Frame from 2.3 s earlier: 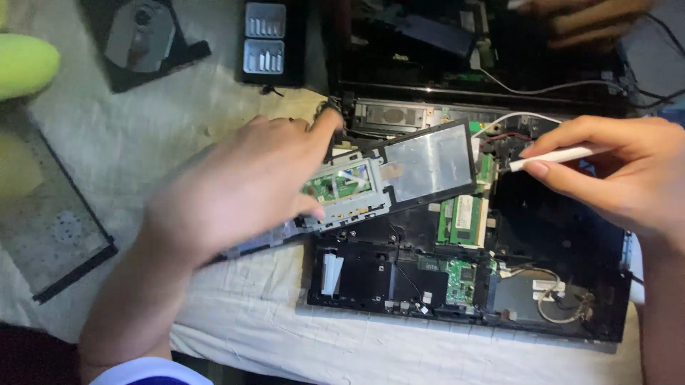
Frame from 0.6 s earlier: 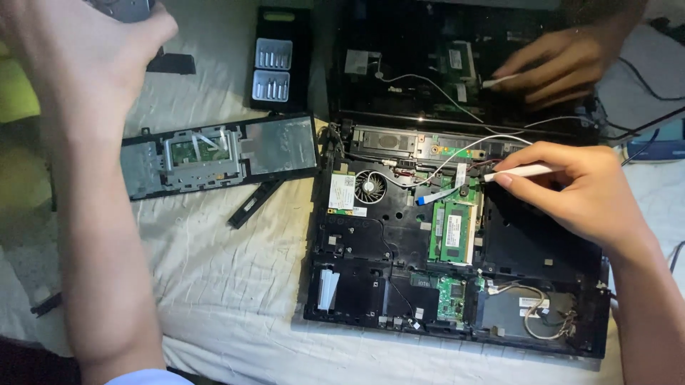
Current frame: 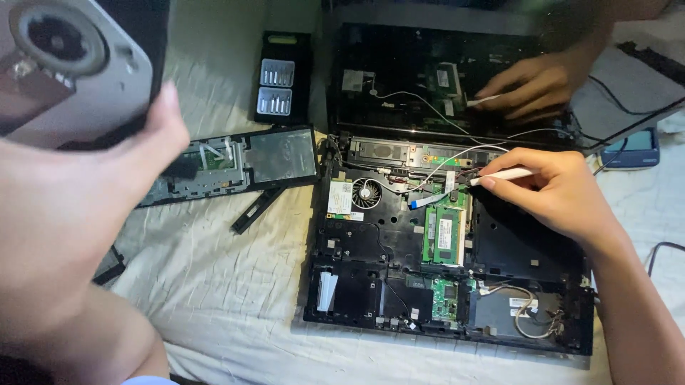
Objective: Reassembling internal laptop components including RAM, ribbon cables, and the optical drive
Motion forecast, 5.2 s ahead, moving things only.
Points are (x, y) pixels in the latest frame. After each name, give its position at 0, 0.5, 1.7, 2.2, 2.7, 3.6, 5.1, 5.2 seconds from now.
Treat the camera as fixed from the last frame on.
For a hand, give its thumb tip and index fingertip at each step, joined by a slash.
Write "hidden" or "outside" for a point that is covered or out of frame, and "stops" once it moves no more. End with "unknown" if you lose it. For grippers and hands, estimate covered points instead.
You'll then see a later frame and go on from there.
silver optical drive with open tray: (91, 59) (238, 151) (377, 254) (398, 269) (420, 208) (473, 208) (468, 220) (470, 218)
white screwdriver: (507, 175) (508, 174) hidden (626, 284) (624, 220) (599, 214) (497, 172) (499, 169)
left hand: (157, 90)/(103, 97) (246, 275)/(202, 133) (252, 321)/(307, 189) (263, 321)/(333, 208) (246, 138)/(317, 201) (394, 181)/(379, 142) (428, 278)/(443, 229) (427, 277)/(444, 227)
right hand: (485, 182)/(483, 182) (493, 189)/(490, 184) (506, 223)/(499, 194) (554, 250)/(532, 201) (574, 224)/(566, 229) (568, 221)/(576, 235) (465, 168)/(479, 178) (467, 168)/(479, 175)

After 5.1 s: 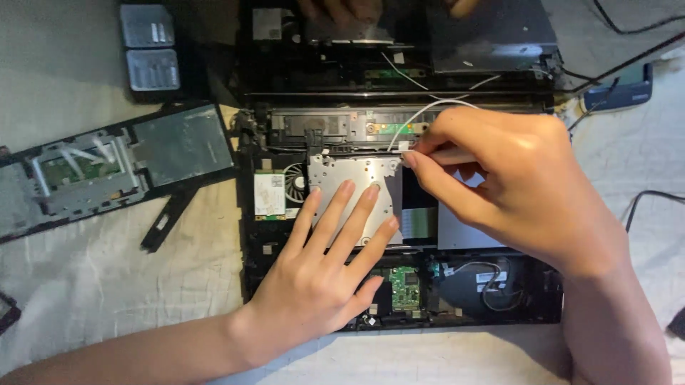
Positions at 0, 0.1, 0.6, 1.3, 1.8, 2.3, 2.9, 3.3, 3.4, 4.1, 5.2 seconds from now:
white screwdriver: (452, 156) (454, 153) (447, 152) (441, 154) (447, 142) (445, 149) hidden hidden hidden hidden hidden
left hand: (383, 275)/(394, 222) (382, 274)/(395, 220) (376, 269)/(397, 220) (376, 265)/(399, 220) (372, 267)/(400, 220) (369, 268)/(400, 220) (367, 270)/(389, 228) (367, 268)/(375, 240) (366, 270)/(377, 239) (361, 269)/(374, 239) (362, 275)/(378, 239)
right hand: (411, 154)/(429, 166) (413, 153)/(429, 162) (414, 154)/(427, 163) (406, 159)/(437, 170) (410, 140)/(426, 152) (409, 145)/(433, 158) (394, 141)/(427, 164) (407, 168)/(385, 130) (418, 174)/(395, 144) (405, 167)/(384, 148) (384, 176)/(401, 148)

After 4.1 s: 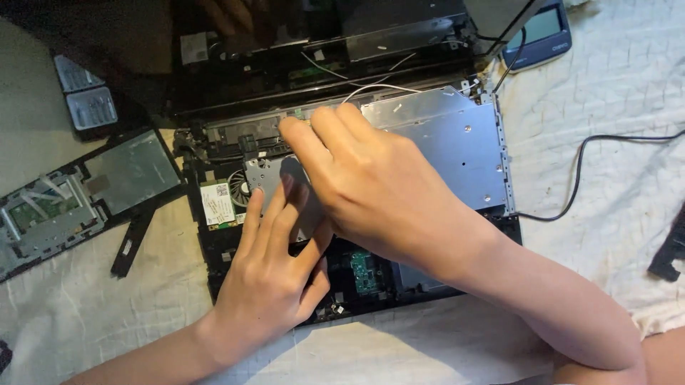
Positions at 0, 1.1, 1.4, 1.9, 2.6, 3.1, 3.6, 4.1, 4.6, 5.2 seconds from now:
white screwdriver: hidden hidden (330, 155) (324, 156) (321, 159) (340, 134) (328, 165) (381, 128) (433, 92) (472, 77)
left hand: (323, 259)/(328, 227) (328, 265)/(331, 227) (331, 273)/(332, 227) (330, 268)/(330, 229) (329, 269)/(329, 234) (333, 273)/(337, 221) (333, 272)/(338, 220) (324, 263)/(332, 226) (328, 266)/(339, 217) (325, 259)/(338, 215)
right hand: (327, 151)/(301, 135) (303, 161)/(317, 133) (316, 161)/(324, 136) (327, 160)/(311, 137) (329, 158)/(311, 148) (333, 136)/(334, 143) (354, 155)/(351, 167) (334, 141)/(340, 166) (464, 114)/(438, 105) (475, 77)/(481, 84)

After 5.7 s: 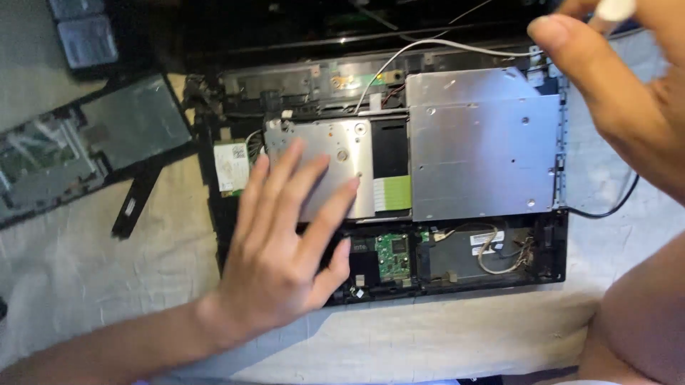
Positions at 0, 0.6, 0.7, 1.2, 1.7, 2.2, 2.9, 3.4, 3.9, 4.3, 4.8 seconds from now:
left hand: (345, 230)/(352, 179) (316, 211)/(333, 177) (315, 210)/(333, 180) (317, 210)/(333, 184) (317, 208)/(332, 184) (317, 206)/(333, 181) (302, 204)/(329, 178) (301, 206)/(328, 172) (300, 205)/(329, 179) (302, 202)/(329, 182) (309, 205)/(330, 182)
right hand: (543, 50)/(549, 50) (333, 232)/(369, 242) (326, 231)/(361, 237) (319, 236)/(367, 247) (322, 240)/(368, 248) (344, 221)/(364, 253) (312, 226)/(298, 219) (314, 239)/(277, 222) (297, 235)/(275, 220) (329, 232)/(301, 226) (321, 225)/(331, 225)

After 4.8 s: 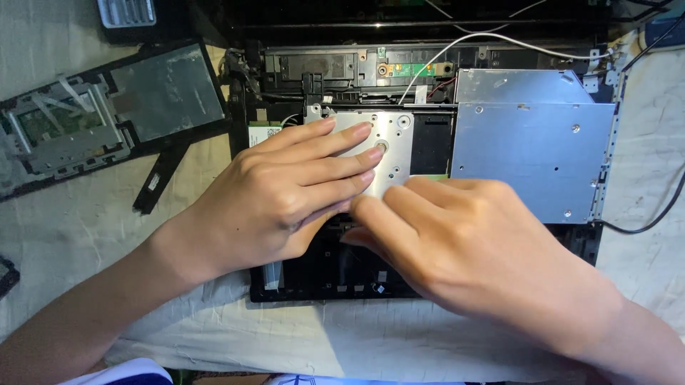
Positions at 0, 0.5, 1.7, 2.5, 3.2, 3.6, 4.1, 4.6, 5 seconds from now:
white screwdriver: hidden hidden (359, 236) (670, 34) outside (596, 109) (357, 128) hidden hidden
left hand: (351, 197)/(377, 175) (358, 200)/(383, 172) (359, 197)/(380, 173) (359, 199)/(384, 176) (354, 198)/(372, 185) (379, 228)/(369, 185) (389, 233)/(372, 188) (393, 233)/(368, 200) (364, 223)/(362, 207)
right hand: (371, 219)/(380, 220) (424, 222)/(410, 207) (386, 201)/(376, 208) (626, 55)/(616, 50) (630, 4)/(625, 16) (487, 113)/(530, 95) (322, 124)/(385, 141) (313, 142)/(357, 154) (298, 137)/(334, 151)

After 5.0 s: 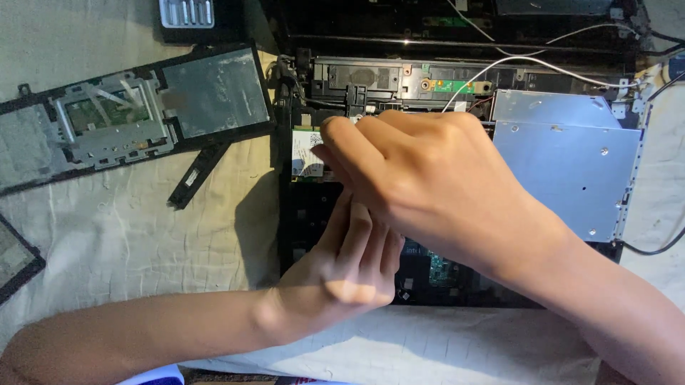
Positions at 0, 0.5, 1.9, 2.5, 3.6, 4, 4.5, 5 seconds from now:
white screwdriver: hidden hidden hidden hidden (419, 82) (385, 148) hidden hidden
left hand: (384, 229)/(382, 214) (382, 229)/(386, 200) (372, 226)/(384, 195) (375, 226)/(384, 195) (369, 209)/(393, 183) (379, 212)/(387, 187) (378, 221)/(390, 202) (385, 222)/(396, 191)
right hand: (331, 144)/(365, 160) (366, 131)/(384, 157) (340, 156)/(383, 160) (346, 148)/(373, 149) (376, 101)/(383, 126) (382, 143)/(371, 149) (381, 144)/(384, 161) (428, 113)/(427, 134)

